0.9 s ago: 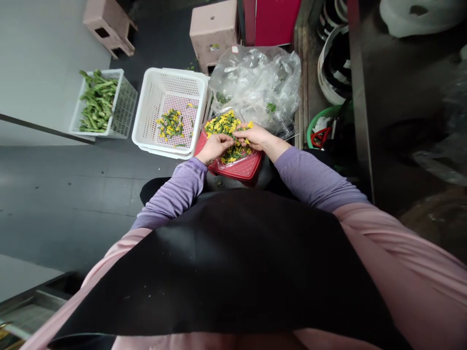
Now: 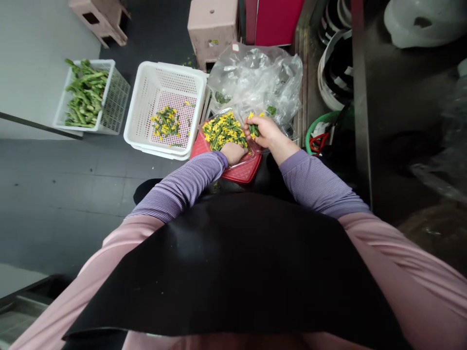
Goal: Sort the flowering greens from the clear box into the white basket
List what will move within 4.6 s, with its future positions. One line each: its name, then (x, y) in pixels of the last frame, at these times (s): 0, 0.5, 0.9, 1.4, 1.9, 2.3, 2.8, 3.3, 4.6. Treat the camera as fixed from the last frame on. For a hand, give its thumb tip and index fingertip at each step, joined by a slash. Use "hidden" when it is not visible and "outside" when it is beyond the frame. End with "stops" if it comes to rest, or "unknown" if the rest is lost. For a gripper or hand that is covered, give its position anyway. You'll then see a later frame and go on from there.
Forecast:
bunch of yellow flowering greens: (254, 125) (253, 128) (244, 139) stops
left hand: (241, 154)/(244, 156) (236, 150)/(237, 147) (230, 142)/(227, 138) (228, 139)/(224, 138) (228, 139)/(223, 140) (224, 144)/(227, 144) (231, 142)/(232, 142) (222, 131)/(225, 121) (231, 141)/(231, 149)
right hand: (242, 122)/(245, 120) (242, 125)/(245, 123) (230, 141)/(236, 138) (232, 139)/(238, 131) (233, 141)/(236, 135) (233, 143)/(236, 137) (233, 135)/(236, 133) stops

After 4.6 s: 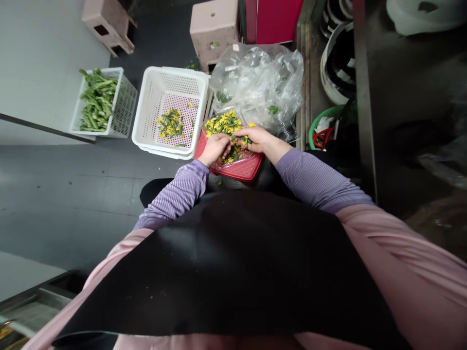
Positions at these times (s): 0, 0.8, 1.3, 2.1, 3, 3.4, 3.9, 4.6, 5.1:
bunch of yellow flowering greens: (246, 136) (248, 130) (241, 138) (237, 139) (248, 135) (250, 130) stops
left hand: (232, 139)/(232, 147) (233, 143)/(230, 142) (233, 144)/(233, 143) (232, 144)/(228, 149) (237, 142)/(233, 145) (235, 157)/(234, 158) (234, 158)/(234, 158) (237, 142)/(233, 140) (237, 146)/(238, 147)
right hand: (234, 132)/(237, 131) (235, 134)/(238, 126) (235, 150)/(235, 140) (233, 153)/(232, 146) (233, 135)/(237, 132) (237, 128)/(241, 125) (233, 128)/(239, 125) (233, 134)/(238, 132) (237, 128)/(242, 127)

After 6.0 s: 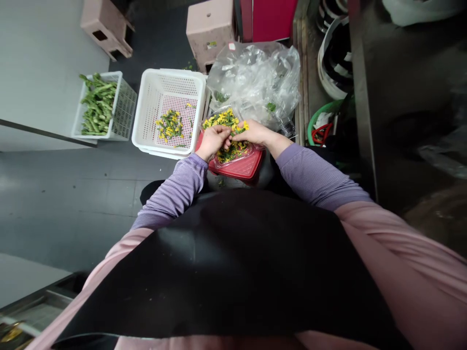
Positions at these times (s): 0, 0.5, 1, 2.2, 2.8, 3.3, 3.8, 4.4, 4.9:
bunch of yellow flowering greens: (241, 128) (243, 130) (245, 123) hidden (243, 128) (245, 128) (245, 131) (243, 128) (255, 117)
left hand: (232, 130)/(233, 133) (232, 138)/(233, 139) (232, 158)/(234, 156) (233, 155)/(232, 154) (238, 140)/(230, 143) (237, 143)/(230, 146) (228, 133)/(230, 139) (232, 136)/(230, 137) (234, 143)/(236, 142)

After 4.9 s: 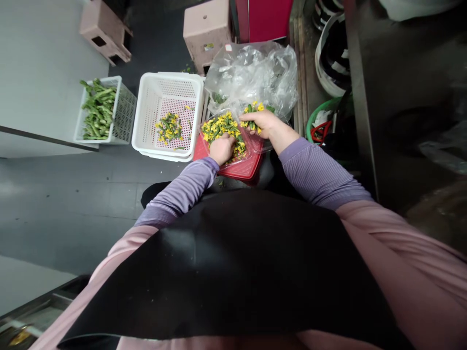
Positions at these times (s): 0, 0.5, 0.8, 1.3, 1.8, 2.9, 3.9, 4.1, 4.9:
bunch of yellow flowering greens: (252, 118) (241, 125) (243, 125) (246, 122) (246, 124) (242, 124) (241, 126) (239, 125) (246, 121)
left hand: (233, 144)/(234, 143) (234, 136)/(232, 139) (234, 137)/(230, 142) (225, 138)/(223, 145) (231, 144)/(227, 146) (234, 137)/(231, 138) (232, 141)/(232, 143) (232, 141)/(230, 142) (226, 144)/(225, 144)
right hand: (234, 120)/(240, 118) (229, 134)/(231, 127) (231, 131)/(234, 126) (230, 126)/(233, 125) (235, 131)/(236, 126) (228, 130)/(231, 128) (226, 131)/(228, 126) (225, 131)/(228, 126) (233, 128)/(235, 125)

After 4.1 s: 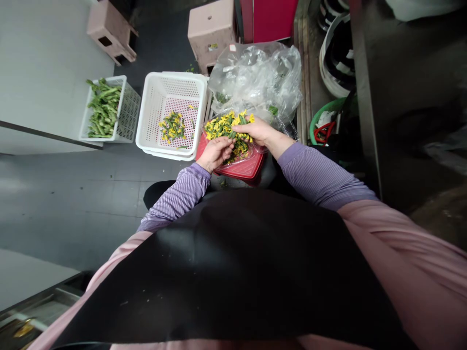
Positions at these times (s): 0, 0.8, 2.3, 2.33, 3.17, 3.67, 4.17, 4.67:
bunch of yellow flowering greens: (243, 123) (250, 120) (249, 121) (248, 121) (246, 127) (245, 131) (246, 133) (252, 120)
left hand: (235, 140)/(233, 141) (229, 143)/(228, 143) (238, 149)/(239, 151) (237, 147)/(237, 149) (233, 148)/(231, 148) (232, 141)/(231, 141) (232, 146)/(235, 147) (239, 150)/(240, 150)

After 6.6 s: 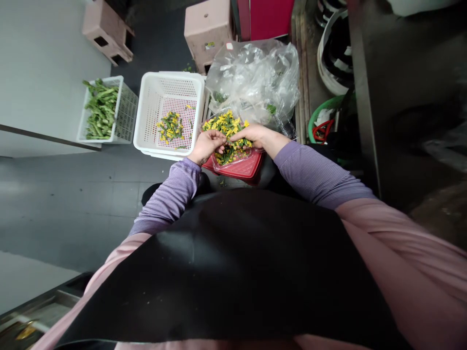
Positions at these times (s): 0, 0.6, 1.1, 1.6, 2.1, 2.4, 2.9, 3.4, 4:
bunch of yellow flowering greens: (241, 133) (244, 125) (245, 124) (242, 130) (243, 127) (241, 129) (242, 128) (239, 135) (240, 136)
left hand: (228, 141)/(225, 140) (231, 149)/(228, 155) (229, 158)/(232, 158) (225, 138)/(221, 138) (229, 138)/(226, 139) (235, 140)/(231, 142) (231, 138)/(229, 139) (231, 134)/(228, 138) (229, 139)/(227, 139)
right hand: (226, 142)/(228, 136) (230, 136)/(230, 128) (232, 133)/(232, 127) (231, 139)/(232, 131) (232, 136)/(233, 129) (231, 135)/(232, 130) (231, 132)/(233, 129) (223, 145)/(225, 137) (227, 148)/(224, 137)

